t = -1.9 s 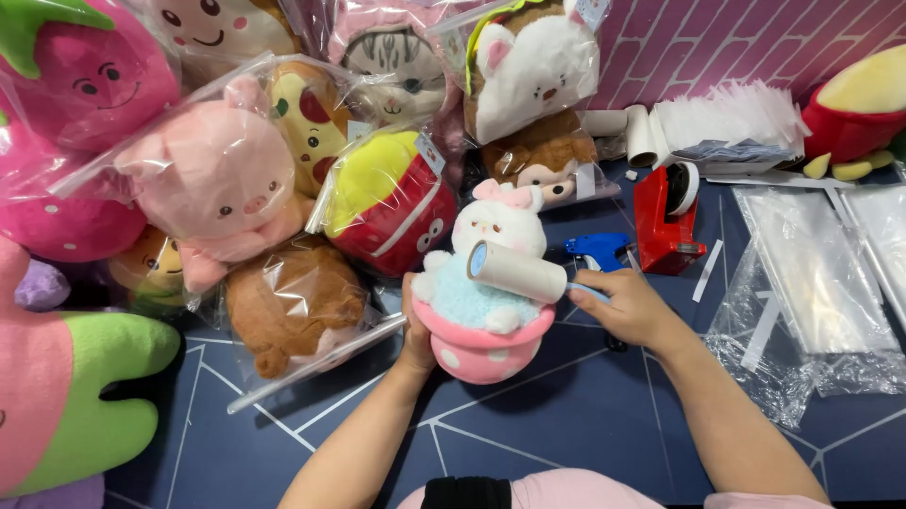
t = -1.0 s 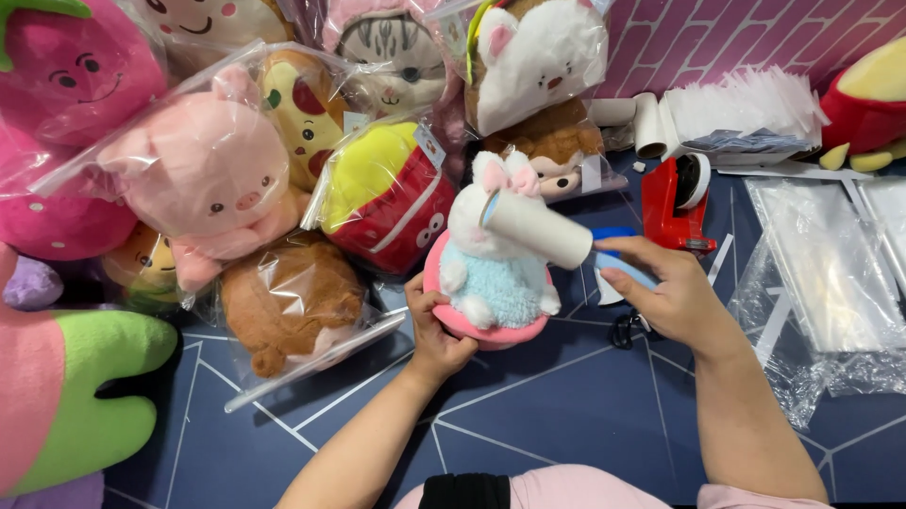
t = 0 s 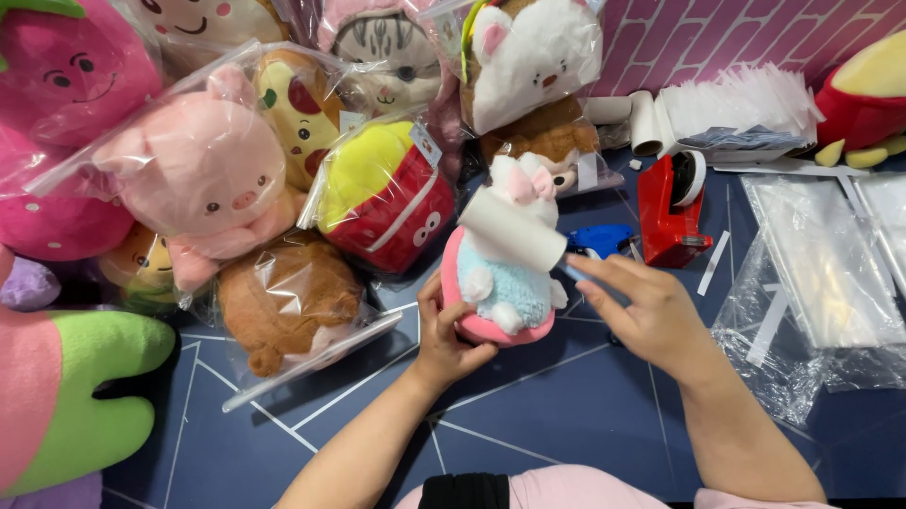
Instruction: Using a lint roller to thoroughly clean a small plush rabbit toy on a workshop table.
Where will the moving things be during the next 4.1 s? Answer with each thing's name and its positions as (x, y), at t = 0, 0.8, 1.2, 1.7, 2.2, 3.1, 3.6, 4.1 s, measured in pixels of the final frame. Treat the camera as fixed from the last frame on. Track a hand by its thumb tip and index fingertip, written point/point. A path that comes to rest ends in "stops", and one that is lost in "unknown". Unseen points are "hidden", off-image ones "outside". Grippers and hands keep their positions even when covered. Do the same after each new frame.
white plush rabbit in pink pot: (503, 262) (498, 263) (489, 256) (483, 248) (482, 249) (478, 249) (494, 253) (494, 248)
lint roller with blue handle: (527, 239) (553, 218) (507, 252) (497, 261) (502, 255) (508, 246) (528, 209) (529, 210)
left hand: (496, 334)/(467, 309) (498, 333)/(463, 306) (474, 327)/(444, 303) (458, 320)/(435, 294) (454, 317)/(432, 292) (466, 319)/(431, 290) (498, 331)/(441, 282) (496, 321)/(445, 268)
right hand: (580, 287)/(565, 264) (600, 279)/(591, 251) (568, 278)/(547, 263) (541, 274)/(530, 266) (546, 271)/(541, 274) (545, 265)/(543, 271) (577, 241)/(568, 217) (578, 238)/(566, 217)

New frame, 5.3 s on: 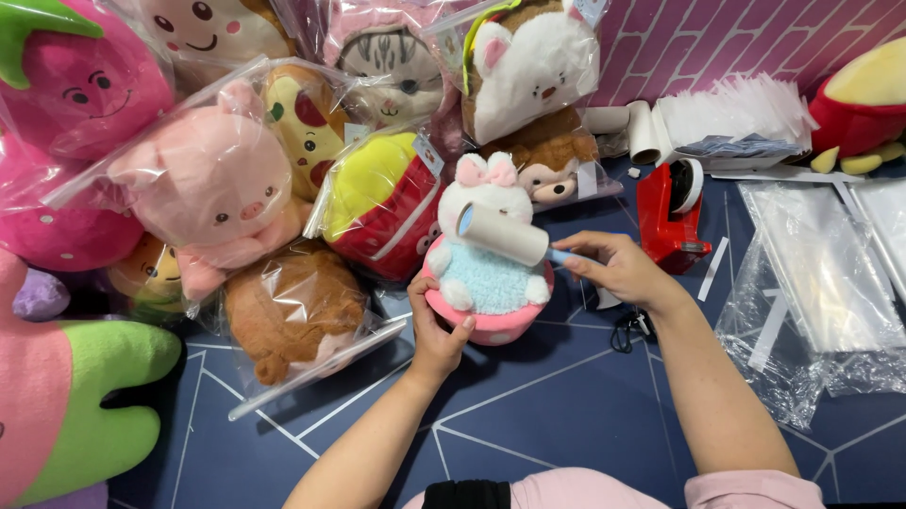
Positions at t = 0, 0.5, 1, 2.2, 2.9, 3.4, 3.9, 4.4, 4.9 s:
white plush rabbit in pink pot: (487, 259) (490, 261) (487, 260) (490, 259) (488, 256) (487, 254) (484, 254) (492, 253) (505, 256)
lint roller with blue handle: (518, 240) (545, 205) (544, 212) (546, 216) (514, 273) (514, 269) (517, 256) (518, 257) (522, 264)
left hand: (474, 322)/(436, 293) (476, 324)/(435, 302) (474, 323)/(434, 300) (478, 324)/(439, 300) (474, 323)/(437, 300) (473, 321)/(437, 295) (470, 317)/(433, 294) (483, 321)/(442, 296) (500, 329)/(459, 293)
right hand: (564, 255)/(550, 242) (583, 230)/(579, 263) (582, 236)/(581, 265) (585, 232)/(573, 255) (550, 269)/(574, 292) (550, 265)/(578, 289) (561, 256)/(587, 284) (560, 260)/(585, 288) (576, 273)/(592, 293)

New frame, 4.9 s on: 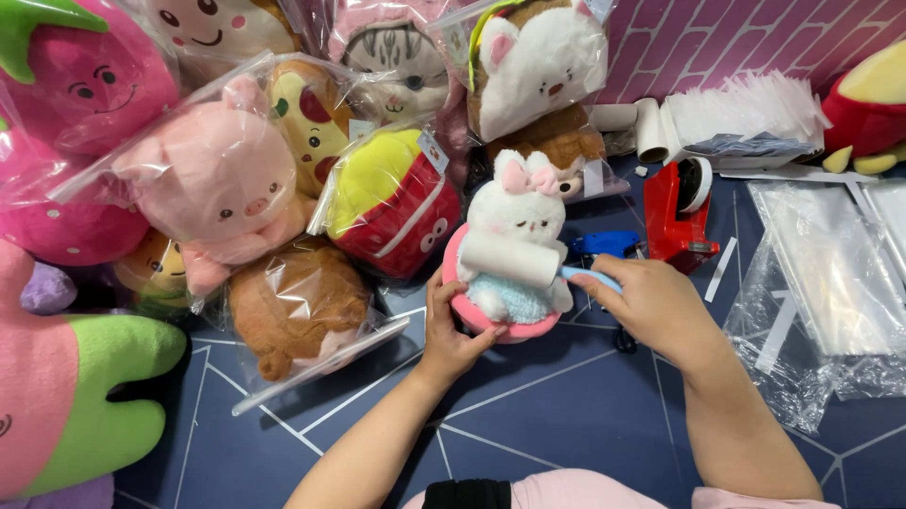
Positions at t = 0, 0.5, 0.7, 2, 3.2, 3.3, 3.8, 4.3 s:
white plush rabbit in pink pot: (510, 253) (511, 251) (510, 254) (489, 251) stops
lint roller with blue handle: (527, 262) (516, 262) (538, 248) (532, 226) (518, 258) (517, 266) (523, 219) (530, 225)
left hand: (504, 327)/(463, 291) (508, 331)/(468, 290) (502, 328)/(463, 287) (467, 311)/(439, 281) (480, 316)/(448, 286) (480, 318)/(449, 286) (481, 309)/(448, 283) (478, 308)/(445, 285)
right hand: (581, 271)/(597, 292) (578, 296)/(564, 278) (608, 279)/(591, 253) (581, 253)/(563, 245) (560, 274)/(555, 285) (557, 274)/(552, 287) (562, 244)/(556, 252) (566, 249)/(562, 259)

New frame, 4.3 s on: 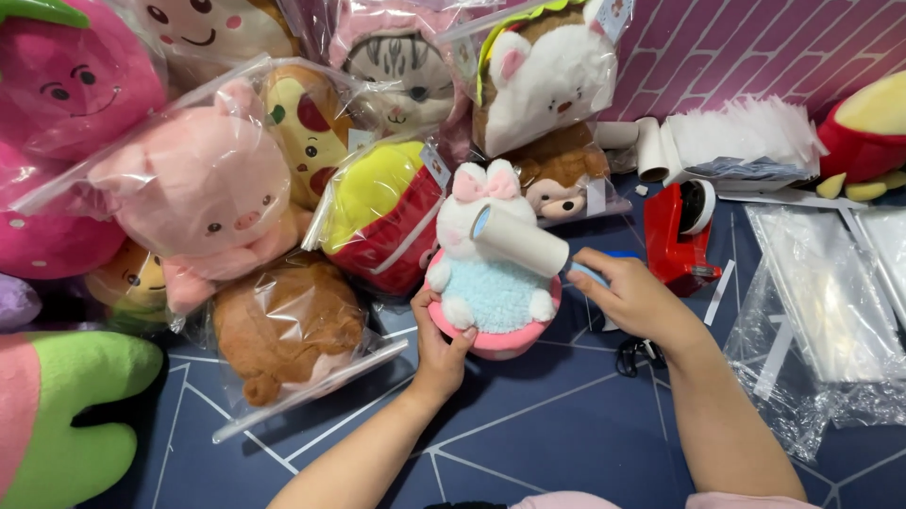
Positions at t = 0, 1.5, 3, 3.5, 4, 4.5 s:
white plush rabbit in pink pot: (490, 269) (504, 273) (497, 268) (508, 272) (514, 271) (502, 266)
lint roller with blue handle: (532, 247) (540, 241) (553, 221) (543, 234) (538, 255) (527, 251)
left hand: (475, 330)/(440, 303) (492, 343)/(447, 302) (480, 334)/(436, 294) (496, 343)/(451, 305) (507, 352)/(465, 319) (499, 342)/(450, 302)
right hand: (569, 273)/(564, 282) (589, 273)/(577, 257) (600, 265)/(591, 244) (594, 274)/(584, 258) (594, 298)/(574, 277) (583, 293)/(569, 272)

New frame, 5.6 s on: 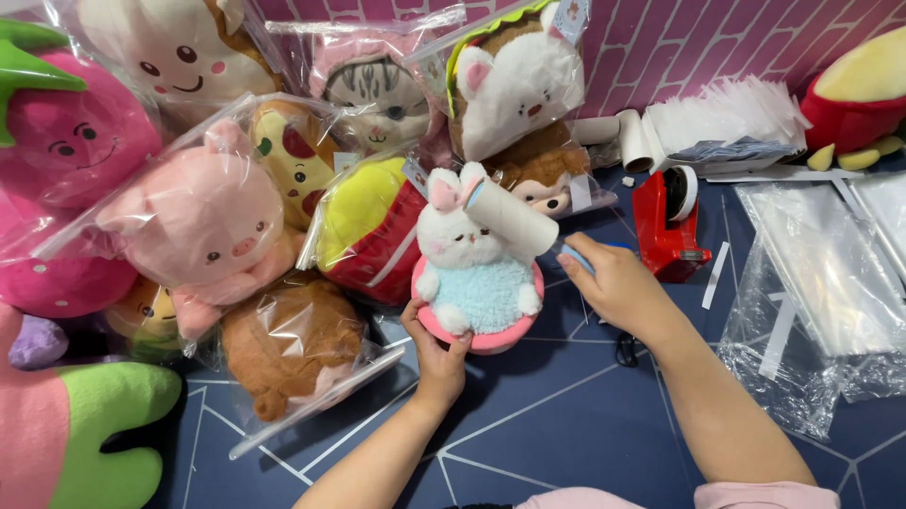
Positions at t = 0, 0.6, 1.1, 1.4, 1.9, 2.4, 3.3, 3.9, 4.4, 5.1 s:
white plush rabbit in pink pot: (474, 266) (477, 277) (483, 272) (476, 268) (471, 265) (471, 266) (479, 271) (484, 258) (493, 248) (480, 235)
lint roller with blue handle: (522, 226) (503, 248) (509, 224) (486, 264) (483, 279) (488, 281) (517, 233) (494, 246) (518, 205) (505, 229)
left hand: (470, 332)/(422, 301) (454, 336)/(426, 303) (469, 338)/(427, 313) (467, 334)/(423, 313) (466, 332)/(421, 309) (465, 328)/(422, 304) (469, 327)/(425, 299) (475, 307)/(435, 286) (474, 294)/(438, 272) (472, 289)/(435, 270)
right hand: (563, 260)/(559, 258) (547, 274)/(544, 270) (556, 261)/(543, 242) (542, 282)/(529, 268) (541, 289)/(526, 278) (540, 301)/(525, 289) (560, 279)/(550, 259) (548, 281)/(537, 263) (570, 244)/(558, 226) (557, 259)/(543, 242)

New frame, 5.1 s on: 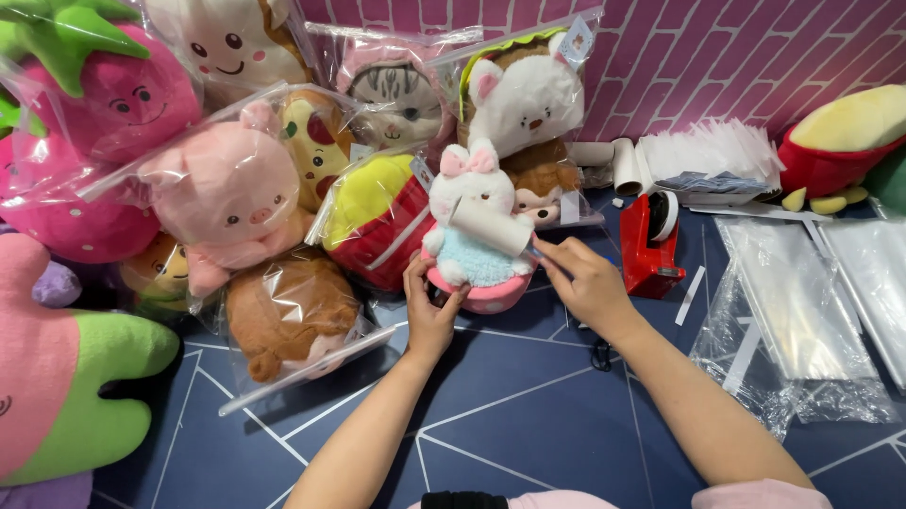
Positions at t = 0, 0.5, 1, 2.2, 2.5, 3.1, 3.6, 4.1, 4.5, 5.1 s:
lint roller with blue handle: (501, 232) (503, 254) (508, 284) (648, 223) (628, 216) stops
black-handled scissors: (638, 328) (638, 328) (638, 328) (638, 328) (638, 328) (638, 328) (638, 328) (639, 344) (648, 351) (746, 350)
left hand: (465, 284)/(432, 264) (462, 284)/(427, 257) (489, 322)/(486, 318) (471, 370)/(444, 323) stops
right hand: (545, 262)/(534, 246) (543, 284)/(533, 269) (539, 337)/(536, 314) (672, 200)/(689, 170) (645, 195)/(661, 162) (671, 250)/(691, 224) (625, 354)/(649, 323) (640, 362)/(657, 325) (650, 382)/(662, 345) (735, 380)/(756, 352)

